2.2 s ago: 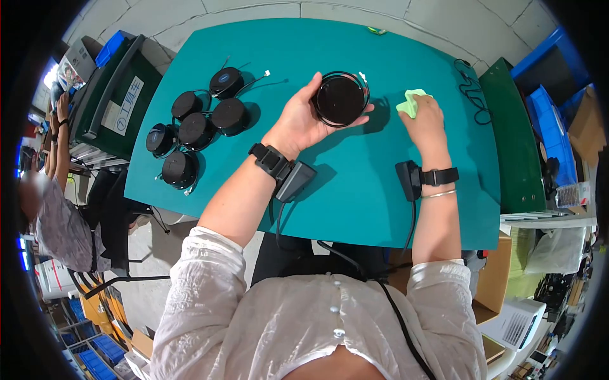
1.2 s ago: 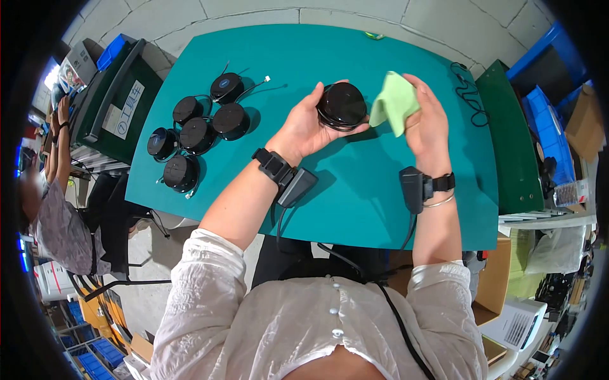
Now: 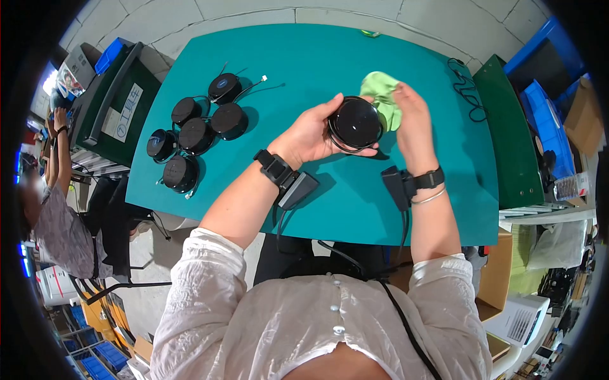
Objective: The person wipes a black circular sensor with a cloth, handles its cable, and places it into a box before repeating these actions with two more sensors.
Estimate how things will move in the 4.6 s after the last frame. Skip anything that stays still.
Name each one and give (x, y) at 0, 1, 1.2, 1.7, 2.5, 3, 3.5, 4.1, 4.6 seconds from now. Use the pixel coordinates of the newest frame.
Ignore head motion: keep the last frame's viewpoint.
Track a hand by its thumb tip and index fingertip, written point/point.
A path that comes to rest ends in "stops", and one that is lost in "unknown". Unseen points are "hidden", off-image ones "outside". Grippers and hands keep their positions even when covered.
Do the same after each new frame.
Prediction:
black round sensor with cable: (356, 123) (336, 82) (338, 92) (340, 116) (335, 101) (335, 123) (338, 111) (337, 110) (339, 99)
light green cloth: (383, 95) (334, 101) (335, 98) (358, 95) (374, 77) (342, 86) (416, 86) (422, 97) (422, 97)
left hand: (340, 94)/(371, 106) (315, 81)/(342, 90) (318, 82)/(346, 90) (328, 86)/(362, 95) (314, 79)/(351, 84) (328, 88)/(348, 96) (319, 79)/(362, 90) (316, 76)/(361, 90) (308, 75)/(356, 86)
right hand: (396, 89)/(385, 81) (323, 156)/(310, 114) (317, 161)/(308, 108) (359, 116)/(361, 72) (390, 96)/(380, 85) (329, 146)/(325, 96) (435, 82)/(427, 76) (393, 101)/(394, 104) (386, 104)/(387, 108)

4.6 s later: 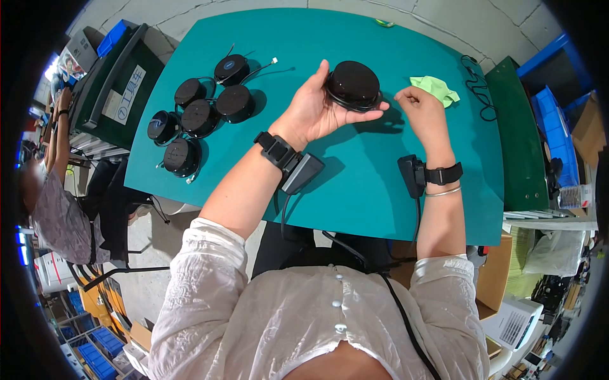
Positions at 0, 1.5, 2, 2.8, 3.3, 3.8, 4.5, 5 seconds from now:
left hand: (323, 59)/(372, 74) (329, 65)/(367, 68) stops
right hand: (401, 95)/(401, 99) (386, 85)/(375, 90) (391, 86)/(388, 85) (385, 95)/(392, 95) (380, 105)/(384, 99) (389, 86)/(389, 92) (386, 85)/(385, 93) (383, 96)/(386, 88)

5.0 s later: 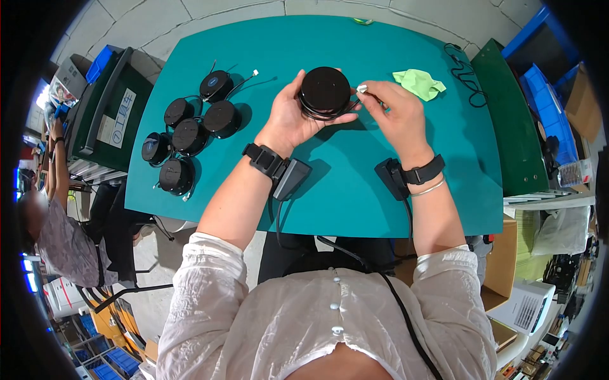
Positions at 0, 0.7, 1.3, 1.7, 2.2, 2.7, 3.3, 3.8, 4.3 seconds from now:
black round sensor with cable: (324, 92) (324, 91) (342, 101) (351, 96) (521, 159) (477, 277) (465, 284) hidden hidden
left hand: (304, 72)/(342, 72) (304, 72)/(341, 72) (333, 80)/(349, 77) (332, 76)/(361, 82) (315, 70)/(348, 87) (310, 81)/(324, 83) (285, 115)/(295, 105) (265, 138)/(282, 120) (180, 75)/(180, 66)
right hand: (362, 95)/(364, 88) (364, 91)/(369, 86) (342, 103)/(351, 79) (339, 119)/(357, 73) (507, 171)/(543, 146) (470, 277)/(480, 284) (456, 287)/(465, 291) (468, 276)/(479, 278) (551, 227)/(558, 214)

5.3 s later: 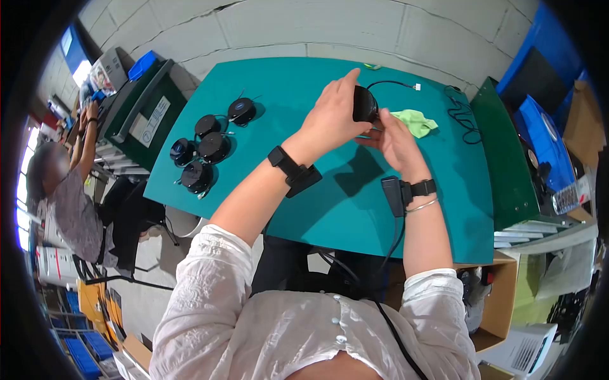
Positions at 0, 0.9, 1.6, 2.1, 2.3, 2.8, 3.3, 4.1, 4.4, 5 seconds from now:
black round sensor with cable: (363, 104) (349, 122) (344, 129) (339, 128) (339, 131) (333, 126) (332, 126) (331, 125) (335, 126) (332, 138)
light green cloth: (416, 122) (416, 122) (416, 122) (416, 122) (416, 122) (411, 121) (414, 126) (417, 125) (395, 126) (337, 123)
left hand: (367, 125)/(355, 72) (327, 109)/(351, 111) (322, 106)/(346, 106) (312, 104)/(347, 116) (312, 104)/(343, 114) (316, 105)/(347, 111) unknown
right hand: (382, 109)/(365, 110) (362, 118)/(353, 105) (357, 131)/(353, 112) (355, 128)/(348, 117) (349, 135)/(346, 112) (390, 125)/(392, 111) (430, 134)/(429, 124) (437, 112)/(428, 105) (413, 106)/(403, 95) (333, 145)/(335, 109)

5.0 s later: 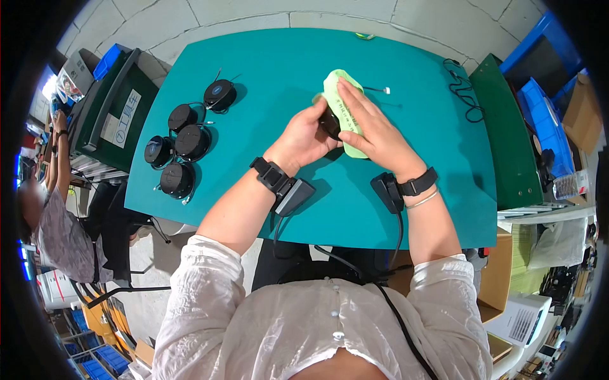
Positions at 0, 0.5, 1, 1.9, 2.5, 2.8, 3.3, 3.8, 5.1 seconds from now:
black round sensor with cable: (329, 121) (331, 116) (333, 111) (321, 103) (312, 97) (327, 118) (327, 118) (338, 132) (334, 125)
light green cloth: (343, 109) (319, 109) (359, 114) (333, 111) (424, 120) (430, 133) stops
left hand: (324, 96)/(347, 98) (312, 93)/(337, 95) (310, 90)/(347, 92) (319, 93)/(345, 94) (290, 74)/(338, 76) (309, 85)/(358, 98) (304, 87)/(355, 101) (314, 88)/(366, 124) (306, 84)/(358, 112)
right hand: (338, 134)/(337, 90) (329, 145)/(313, 110) (361, 106)/(345, 87) (328, 150)/(310, 118) (433, 93)/(426, 94) (380, 107)/(377, 75) (397, 97)/(387, 90) (381, 99)/(369, 104) (360, 124)/(358, 110)

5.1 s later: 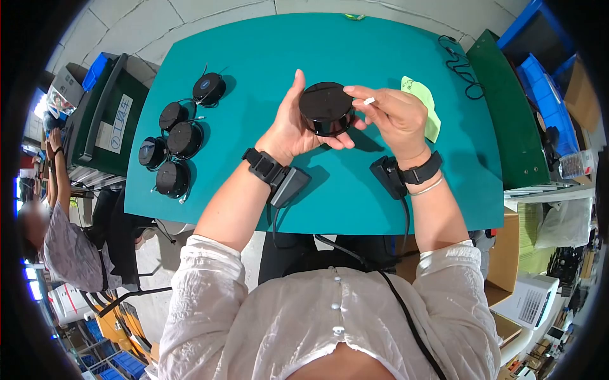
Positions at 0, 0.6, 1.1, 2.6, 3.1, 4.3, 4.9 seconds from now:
black round sensor with cable: (326, 108) (328, 111) (334, 115) (324, 105) (323, 88) (379, 71) (534, 240)
left hand: (294, 68)/(352, 93) (294, 70)/(357, 98) (305, 72)/(358, 104) (288, 68)/(349, 91) (294, 72)/(332, 69) (312, 71)/(329, 71) (311, 81)/(330, 85)
right hand: (353, 105)/(350, 90) (357, 96)/(353, 85) (374, 74)/(363, 77) (355, 98)/(349, 88) (359, 93)/(348, 66) (365, 89)/(378, 52) (525, 238)/(541, 230)

